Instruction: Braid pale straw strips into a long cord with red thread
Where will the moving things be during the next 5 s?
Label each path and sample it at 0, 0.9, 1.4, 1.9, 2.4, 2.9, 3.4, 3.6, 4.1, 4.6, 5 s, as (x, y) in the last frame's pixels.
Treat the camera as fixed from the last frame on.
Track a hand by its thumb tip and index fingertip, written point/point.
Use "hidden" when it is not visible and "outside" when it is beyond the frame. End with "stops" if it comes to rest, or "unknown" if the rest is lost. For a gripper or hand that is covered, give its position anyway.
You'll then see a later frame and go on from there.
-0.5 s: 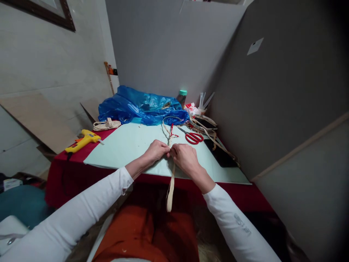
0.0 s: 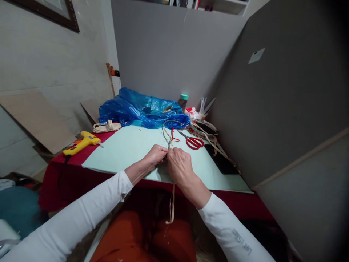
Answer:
left hand: (168, 156)/(169, 159) (170, 154)/(170, 153) (170, 153)/(168, 150) (169, 153)/(167, 154) (165, 154)/(164, 158) (168, 160)/(170, 160) (171, 151)/(171, 153) (173, 153)/(172, 158) stops
right hand: (173, 156)/(170, 156) (165, 149)/(167, 155) (170, 154)/(169, 160) (168, 150)/(168, 159) (166, 152)/(170, 161) (168, 151)/(166, 156) (168, 150)/(165, 156) (169, 153)/(165, 156) (173, 156)/(172, 155) (172, 153)/(171, 156) (174, 152)/(172, 155)

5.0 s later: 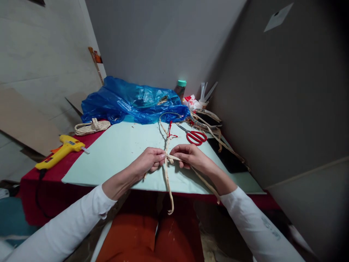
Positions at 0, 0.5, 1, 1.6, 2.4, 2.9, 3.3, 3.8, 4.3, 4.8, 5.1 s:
left hand: (168, 158)/(168, 161) (169, 157)/(167, 162) (168, 159)/(166, 164) (167, 156)/(170, 156) (160, 156)/(160, 162) (166, 172)/(173, 170) (167, 162)/(167, 154) (173, 157)/(173, 156) (169, 162)/(168, 160) (170, 160)/(167, 168) (169, 161)/(165, 171)
right hand: (173, 155)/(171, 157) (168, 159)/(169, 165) (170, 159)/(167, 161) (178, 150)/(175, 152) (165, 156)/(167, 168) (165, 158)/(165, 164) (165, 158)/(165, 166) (169, 154)/(170, 163) (169, 159)/(167, 155) (173, 161)/(171, 166) (173, 160)/(174, 166)

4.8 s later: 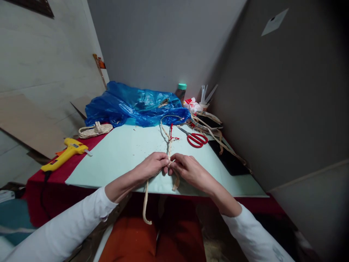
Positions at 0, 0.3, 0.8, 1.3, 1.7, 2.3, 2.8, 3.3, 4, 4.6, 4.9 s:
pale straw braid with red thread: (168, 157) (168, 156) (163, 158) (162, 160) (162, 162) (162, 158) (164, 159) (165, 159) (167, 163) (163, 160) (163, 158)
left hand: (171, 162)/(168, 170) (169, 163)/(165, 173) (167, 161)/(162, 166) (164, 164)/(162, 173) (157, 163)/(156, 170) (161, 178)/(167, 176) (165, 162)/(162, 164) (167, 161)/(166, 164) (169, 165)/(166, 168) (168, 163)/(165, 163) (166, 162)/(166, 162)
right hand: (173, 163)/(171, 168) (174, 162)/(174, 168) (167, 172)/(165, 173) (162, 160)/(166, 171) (164, 161)/(165, 174) (162, 162)/(160, 167) (165, 161)/(163, 169) (163, 163)/(163, 169) (173, 165)/(174, 172) (162, 179)/(161, 181) (165, 162)/(164, 164)

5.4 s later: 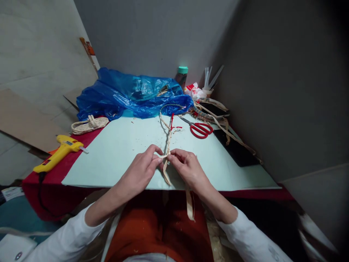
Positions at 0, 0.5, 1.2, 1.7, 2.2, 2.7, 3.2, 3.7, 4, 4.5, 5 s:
left hand: (162, 158)/(164, 159) (168, 174)/(173, 174) (171, 165)/(167, 158) (172, 164)/(167, 162) (173, 164)/(168, 167) (166, 154)/(164, 158) (168, 157)/(165, 161) (171, 157)/(168, 167) (171, 156)/(168, 166) (169, 158)/(167, 168) (169, 158)/(168, 168)
right hand: (168, 156)/(169, 165) (170, 157)/(165, 164) (170, 162)/(169, 160) (173, 164)/(172, 159) (171, 176)/(165, 173) (181, 148)/(174, 148) (169, 153)/(170, 156) (175, 154)/(173, 159) (177, 153)/(173, 156) (171, 151)/(169, 155) (172, 151)/(170, 154)

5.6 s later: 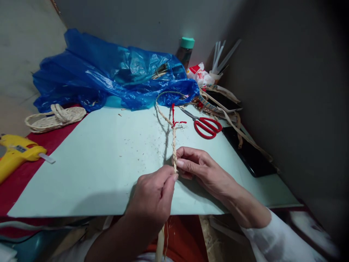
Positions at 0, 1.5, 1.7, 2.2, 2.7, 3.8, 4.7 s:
pale straw braid with red thread: (175, 164) (166, 153) (161, 151) (150, 147) (147, 151) (149, 149) (142, 149)
red-handled scissors: (203, 124) (198, 123) (197, 124) (212, 134) (179, 158) (173, 148) (169, 149)
left hand: (175, 175)/(175, 188) (168, 157)/(168, 156) (164, 156)/(165, 156) (151, 152)/(156, 155) (151, 159)/(151, 146) (152, 157)/(151, 148) (146, 154)/(147, 158)
right hand: (176, 162)/(176, 164) (208, 130)/(203, 127) (205, 130)/(203, 129) (212, 142)/(217, 128) (176, 172)/(177, 143) (171, 155)/(164, 132) (174, 146)/(163, 141)

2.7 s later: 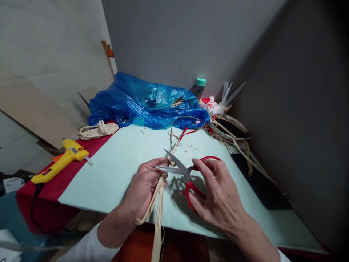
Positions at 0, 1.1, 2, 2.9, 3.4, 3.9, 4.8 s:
pale straw braid with red thread: (167, 164) (169, 163) (164, 162) (182, 170) (185, 177) (187, 177) (187, 182)
red-handled scissors: (192, 175) (187, 166) (184, 166) (221, 158) stops
left hand: (170, 171)/(170, 161) (171, 170)/(170, 163) (167, 167)/(167, 170) (177, 183)/(179, 187) (181, 176)/(177, 187) (188, 179)/(183, 170) (191, 190)/(187, 180)
right hand: (188, 187)/(191, 161) (185, 172)/(181, 152) (187, 164)/(179, 159) (181, 171)/(185, 182) (186, 178)/(186, 182) (190, 187)/(186, 175) (189, 196)/(190, 181)

